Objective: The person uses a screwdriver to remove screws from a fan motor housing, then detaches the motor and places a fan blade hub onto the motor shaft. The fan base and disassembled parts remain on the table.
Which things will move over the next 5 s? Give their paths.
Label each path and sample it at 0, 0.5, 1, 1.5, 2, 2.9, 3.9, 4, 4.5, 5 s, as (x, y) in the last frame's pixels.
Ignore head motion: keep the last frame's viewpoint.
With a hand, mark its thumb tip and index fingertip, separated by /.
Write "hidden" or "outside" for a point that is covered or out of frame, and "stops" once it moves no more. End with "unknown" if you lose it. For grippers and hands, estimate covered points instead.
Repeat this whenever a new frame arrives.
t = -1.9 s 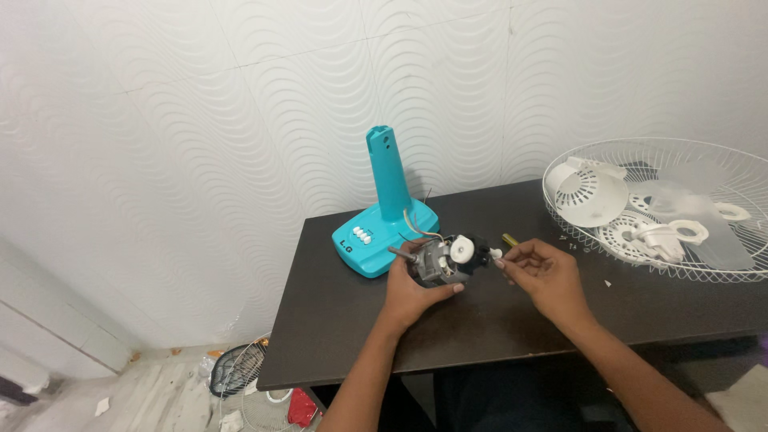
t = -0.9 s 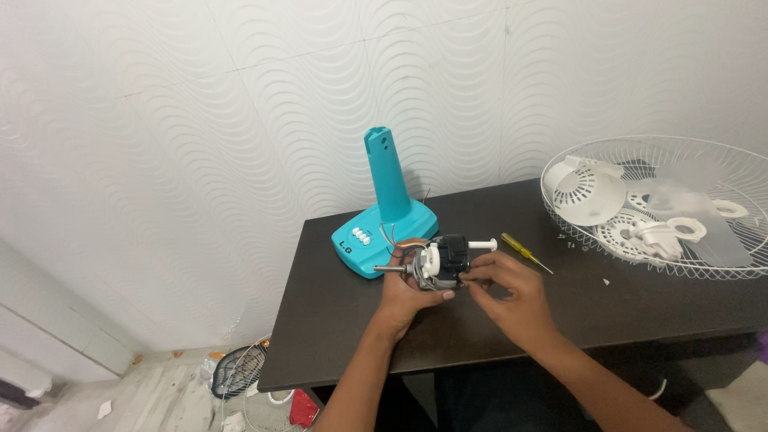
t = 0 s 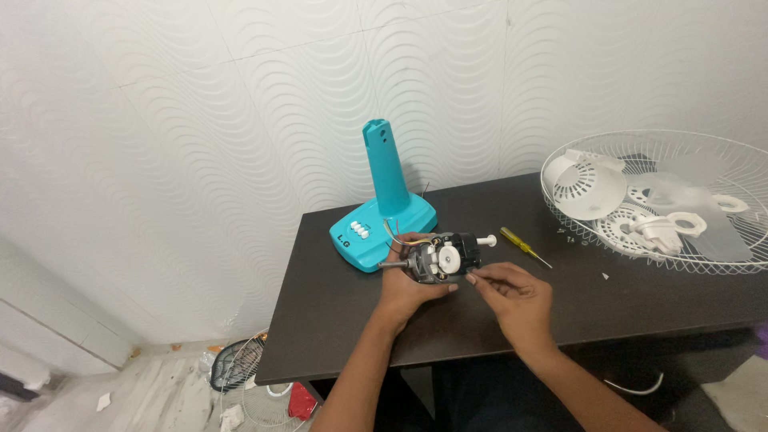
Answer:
yellow screwdriver: (524, 246) (524, 246) (524, 246) (524, 246) (520, 246) (516, 262) (501, 262) (502, 259) stops
left hand: (455, 291)/(427, 237) (455, 288)/(426, 238) (456, 287)/(426, 238) (451, 282)/(417, 233) (447, 279)/(412, 231) (446, 277)/(411, 230) (449, 279)/(414, 232) (449, 280)/(414, 233) (448, 280)/(415, 235) (449, 282)/(419, 238)
right hand: (475, 280)/(473, 272) (467, 279)/(468, 267) (470, 277)/(466, 266) (480, 286)/(461, 264) (503, 252)/(501, 236) (539, 265)/(539, 250) (517, 260)/(524, 251) (516, 260)/(524, 245) (524, 259)/(529, 246) (529, 258)/(526, 242)

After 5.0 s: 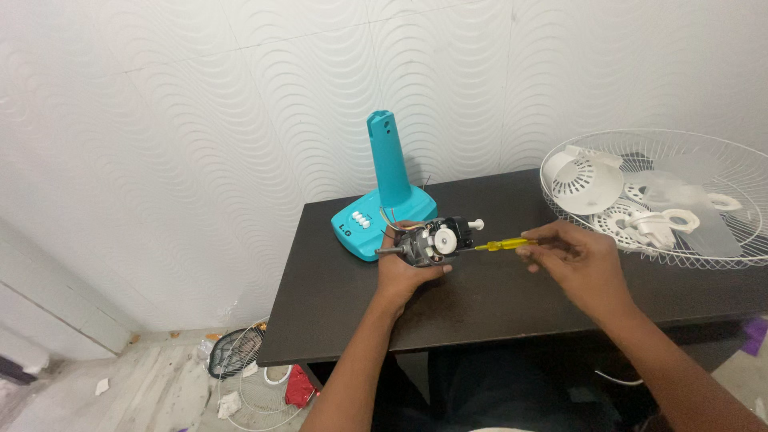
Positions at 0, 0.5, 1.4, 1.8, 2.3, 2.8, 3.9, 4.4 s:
right hand: (527, 249)/(525, 234) (525, 252)/(528, 239) (527, 247)/(531, 242) (523, 248)/(533, 248) (518, 243)/(517, 230) (519, 237)/(531, 246) (521, 256)/(524, 241) (522, 249)/(537, 264)

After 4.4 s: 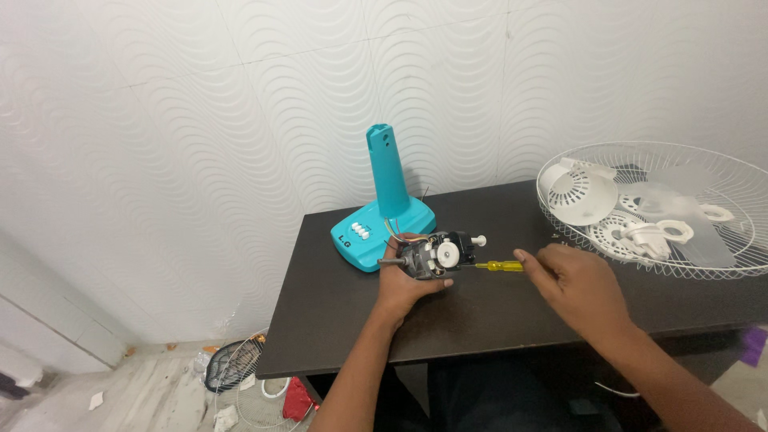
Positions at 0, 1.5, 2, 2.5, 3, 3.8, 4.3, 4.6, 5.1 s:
grey fan motor with black gearbox and white gear: (434, 256) (438, 260) (439, 259) (443, 262) (449, 267) stops
yellow screwdriver: (500, 265) (500, 266) (501, 264) (501, 274) (502, 279) stops
left hand: (450, 285)/(420, 239) (453, 289)/(424, 241) (454, 290)/(426, 241) (456, 292)/(430, 243) (458, 296)/(434, 248) stops
right hand: (519, 259)/(534, 275) (516, 273)/(519, 261) (517, 264)/(525, 258) (511, 274)/(529, 277) (510, 289)/(515, 275) (504, 287)/(516, 280) (500, 292)/(516, 292) (502, 295)/(512, 290) (507, 295)/(513, 284)

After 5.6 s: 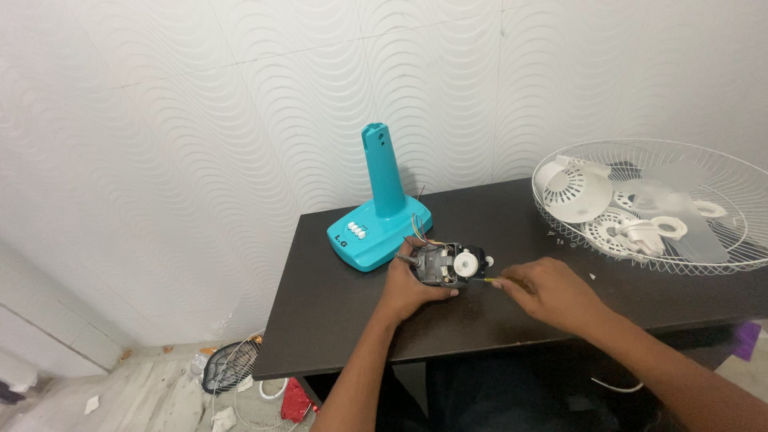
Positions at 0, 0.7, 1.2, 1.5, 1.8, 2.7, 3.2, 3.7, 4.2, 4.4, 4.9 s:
grey fan motor with black gearbox and white gear: (449, 265) (446, 264) (439, 257) (440, 257) (439, 255) (440, 255) (440, 256) (440, 256) (439, 255) (439, 257) (427, 252)
yellow screwdriver: (496, 281) (503, 279) (535, 278) stops
small metal screw: hidden hidden hidden hidden hidden hidden hidden (554, 256) (554, 253) (549, 254) (494, 260)
left hand: (455, 294)/(429, 249) (454, 291)/(426, 250) (452, 282)/(423, 240) (453, 281)/(423, 241) (453, 282)/(423, 240) (453, 281)/(419, 240) (452, 282)/(422, 241) (451, 282)/(424, 240) (458, 282)/(421, 244) (455, 285)/(418, 244) (447, 280)/(410, 233)
right hand: (495, 285)/(500, 280) (512, 279)/(517, 289) (544, 263)/(549, 262) (569, 261)/(569, 245) (566, 260)/(569, 245) (567, 259)/(573, 254) (563, 264)/(561, 257) (560, 266)/(559, 259) (561, 264)/(560, 254) (556, 263)/(552, 251) (501, 270)/(496, 260)

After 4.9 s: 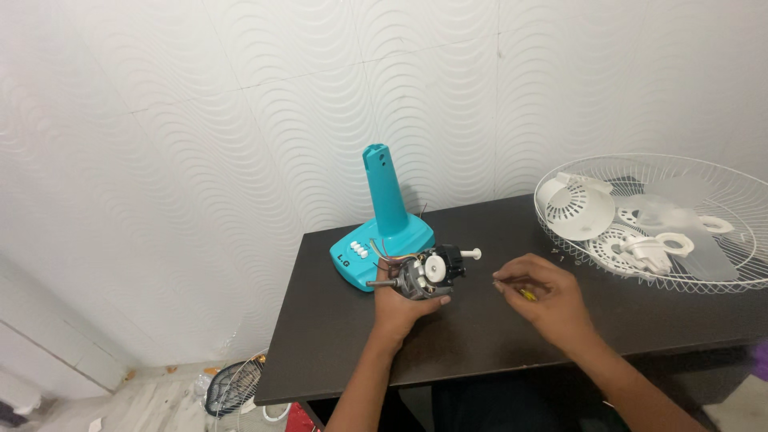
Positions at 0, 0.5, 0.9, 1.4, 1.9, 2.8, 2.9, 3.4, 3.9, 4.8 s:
yellow screwdriver: (527, 294) (527, 294) (527, 294) (527, 294) (527, 294) (477, 279) (475, 275) (474, 275) (482, 280) (478, 282)
small metal screw: (494, 278) (445, 282) hidden hidden hidden hidden hidden hidden hidden hidden
right hand: (501, 289)/(496, 279) (451, 291)/(453, 284) (444, 294)/(445, 286) (441, 295)/(443, 286) (474, 294)/(469, 285) (494, 284)/(485, 269) (493, 283)/(480, 266) (488, 282)/(477, 266) (486, 280)/(488, 269) (492, 283)/(493, 269)

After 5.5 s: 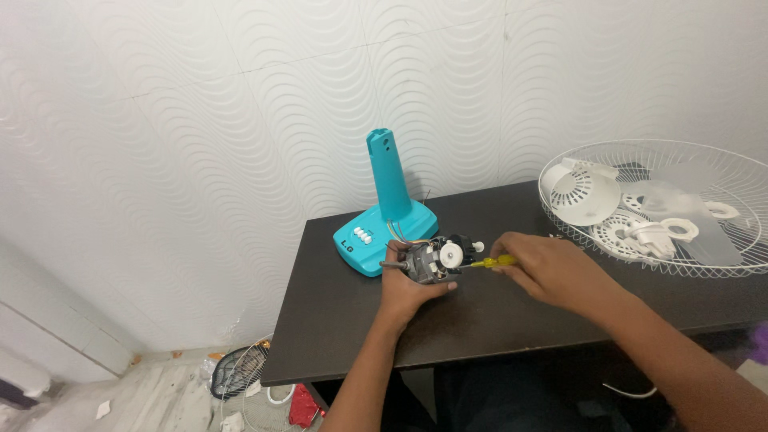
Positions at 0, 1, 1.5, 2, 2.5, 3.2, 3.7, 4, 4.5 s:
right hand: (496, 269)/(500, 252) (496, 271)/(504, 258) (497, 271)/(503, 254) (496, 274)/(499, 251) (500, 275)/(504, 259) (498, 275)/(502, 261) (497, 281)/(498, 259) (497, 275)/(493, 257) (499, 284)/(500, 271)

